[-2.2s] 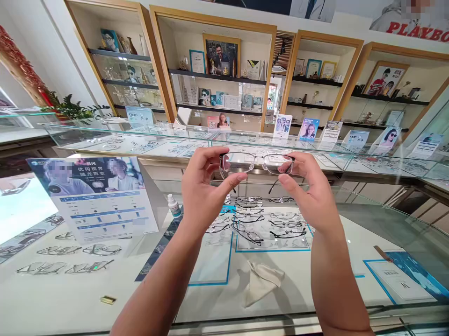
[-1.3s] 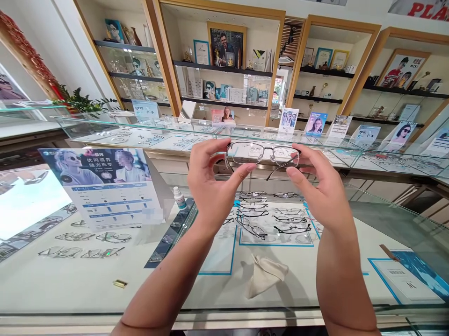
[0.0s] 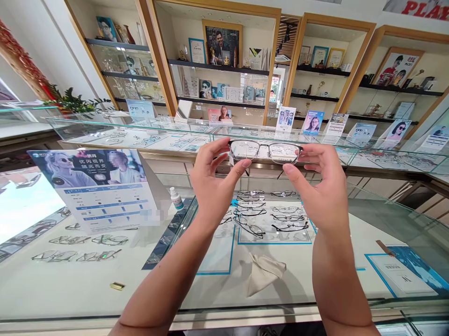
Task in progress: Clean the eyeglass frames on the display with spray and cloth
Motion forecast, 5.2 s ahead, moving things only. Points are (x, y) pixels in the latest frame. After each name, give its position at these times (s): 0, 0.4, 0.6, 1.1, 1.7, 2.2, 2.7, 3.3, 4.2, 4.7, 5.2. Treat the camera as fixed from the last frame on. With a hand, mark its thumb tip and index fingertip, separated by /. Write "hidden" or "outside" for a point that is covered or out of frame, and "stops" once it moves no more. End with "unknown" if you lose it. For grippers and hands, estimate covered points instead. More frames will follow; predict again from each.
rectangular thin-rimmed eyeglasses: (265, 151) (264, 151) (263, 152) (261, 153) (261, 151) (261, 150) (257, 152) (249, 180) (244, 197) stops
left hand: (249, 161)/(231, 141) (250, 161)/(231, 142) (250, 161)/(230, 142) (252, 164)/(231, 143) (250, 162)/(230, 141) (249, 161)/(228, 139) (247, 160)/(226, 140) (234, 180)/(217, 165) (242, 204)/(226, 188) stops
right hand: (287, 165)/(299, 149) (288, 166)/(297, 149) (288, 166)/(296, 149) (287, 167)/(290, 153) (286, 166)/(294, 147) (284, 165)/(293, 146) (279, 167)/(289, 148) (273, 184)/(277, 175) (270, 196)/(264, 192) (270, 196)/(260, 194) (271, 196)/(257, 196)

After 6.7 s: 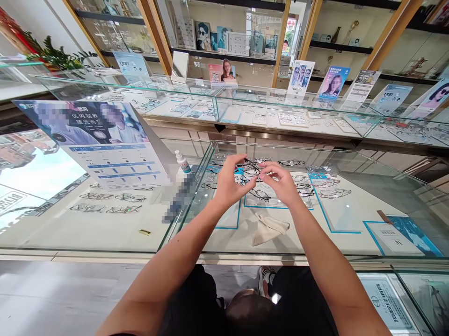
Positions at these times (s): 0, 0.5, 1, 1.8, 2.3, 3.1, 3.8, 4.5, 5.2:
rectangular thin-rimmed eyeglasses: (251, 169) (254, 171) (256, 169) (259, 169) (254, 166) (258, 150) (289, 165) (257, 161) (257, 161)
round thin-rimmed eyeglasses: (290, 163) (290, 163) (290, 163) (290, 163) (290, 163) (290, 163) (290, 163) (298, 161) (294, 152)
left hand: (254, 176)/(248, 158) (253, 178)/(249, 157) (253, 176)/(245, 155) (260, 173)/(259, 176) (260, 173)/(258, 175) (257, 151)/(252, 154) (293, 166)/(293, 165) (290, 168)/(288, 168) (290, 160)/(290, 159)
right hand: (260, 176)/(260, 177) (257, 178)/(258, 179) (259, 174)/(260, 176) (261, 174)/(257, 174) (259, 175)/(253, 172) (246, 195)/(240, 197) (230, 212)/(236, 214) (230, 223)/(241, 220) unknown

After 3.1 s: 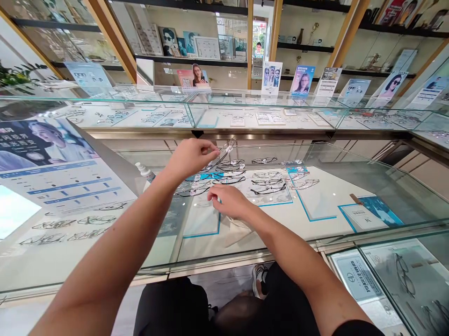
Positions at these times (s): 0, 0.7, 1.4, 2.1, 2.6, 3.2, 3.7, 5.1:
rectangular thin-rimmed eyeglasses: (224, 154) (261, 164) (230, 165) stops
round thin-rimmed eyeglasses: (265, 161) (265, 161) (268, 160) (264, 152) (242, 140) (224, 171) (229, 176) (236, 181)
left hand: (219, 154)/(216, 159) (265, 164)/(266, 163) (264, 167)/(263, 166) (263, 159)/(263, 158) (241, 140)/(239, 143) (217, 171)/(217, 174) (222, 175)/(221, 178) (225, 180)/(225, 183)
right hand: (216, 200)/(209, 203) (202, 219)/(209, 221) (198, 231)/(211, 226) unknown

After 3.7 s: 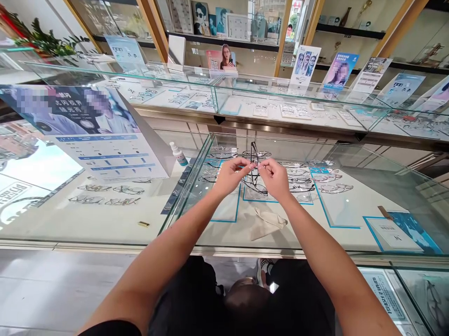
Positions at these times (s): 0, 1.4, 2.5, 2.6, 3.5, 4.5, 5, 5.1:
round thin-rimmed eyeglasses: (254, 166) (260, 173) (248, 165) (242, 167) (249, 173) (271, 161) stops
left hand: (255, 166)/(252, 168) (257, 170)/(255, 174) (227, 147)/(226, 152) (224, 145)/(223, 151) (232, 150)/(232, 153) (221, 146)/(221, 141) (187, 154)/(171, 145) (187, 156)/(180, 149)
right hand: (260, 166)/(261, 171) (262, 163)/(264, 166) (274, 157)/(275, 160) (264, 168)/(265, 172) (263, 175)/(264, 181) (258, 166)/(253, 165) (269, 161)/(262, 163) (271, 160)/(265, 163)

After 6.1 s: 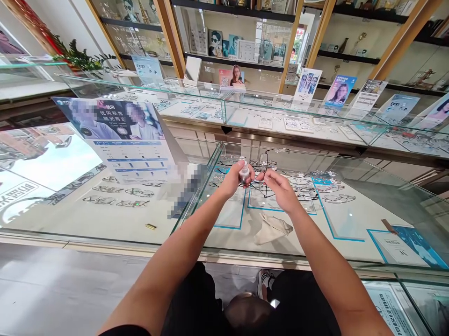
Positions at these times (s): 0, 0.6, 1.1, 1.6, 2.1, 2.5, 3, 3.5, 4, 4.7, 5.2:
round thin-rimmed eyeglasses: (267, 174) (265, 175) (267, 173) (278, 163) (281, 162) (282, 161) (285, 160) (293, 156) (294, 155) (287, 161) (271, 168)
small white spray bottle with teal label: (244, 172) (248, 175) (248, 174) (254, 180) (194, 157) (193, 159) stops
beige cleaning cloth: (272, 229) (272, 229) (272, 229) (272, 229) (272, 229) (272, 229) (272, 229) (275, 226) (274, 216) (259, 175) (255, 162)
left hand: (245, 159)/(249, 179) (252, 164)/(250, 182) (251, 164)/(250, 183) (260, 171)/(255, 188) (199, 156)/(198, 155) (199, 159)/(196, 158) (211, 152)/(190, 139) (275, 228)/(278, 223) (279, 202)/(275, 204) (254, 165)/(255, 167) (249, 173)/(258, 158)
right hand: (264, 176)/(262, 184) (262, 178)/(258, 186) (265, 176)/(260, 184) (278, 167)/(272, 173) (281, 166)/(276, 170) (282, 166)/(278, 170) (286, 164)/(281, 168) (293, 155)/(288, 162) (294, 155)/(287, 162) (288, 163)/(283, 169) (272, 172)/(266, 180)

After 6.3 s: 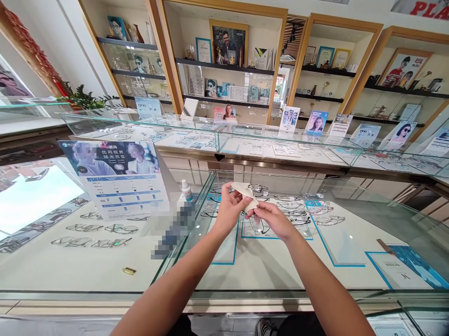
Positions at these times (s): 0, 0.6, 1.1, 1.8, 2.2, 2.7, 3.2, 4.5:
round thin-rimmed eyeglasses: (257, 209) (258, 210) (257, 209) (256, 210) (254, 208) (259, 196) (264, 158) (261, 159)
beige cleaning cloth: (245, 195) (249, 195) (249, 197) (248, 196) (251, 197) (256, 186) (267, 158) (261, 154)
left hand: (252, 197)/(237, 187) (250, 196)/(245, 197) (253, 194)/(245, 192) (249, 192)/(245, 193) (253, 197)/(252, 204) (263, 189)/(260, 188) (267, 155)/(266, 168) (266, 162)/(264, 164)
right hand: (253, 209)/(249, 215) (255, 206)/(249, 213) (256, 206)/(252, 214) (253, 208)/(249, 217) (254, 208)/(249, 216) (261, 196)/(258, 203) (267, 175)/(263, 181) (266, 166)/(263, 175)

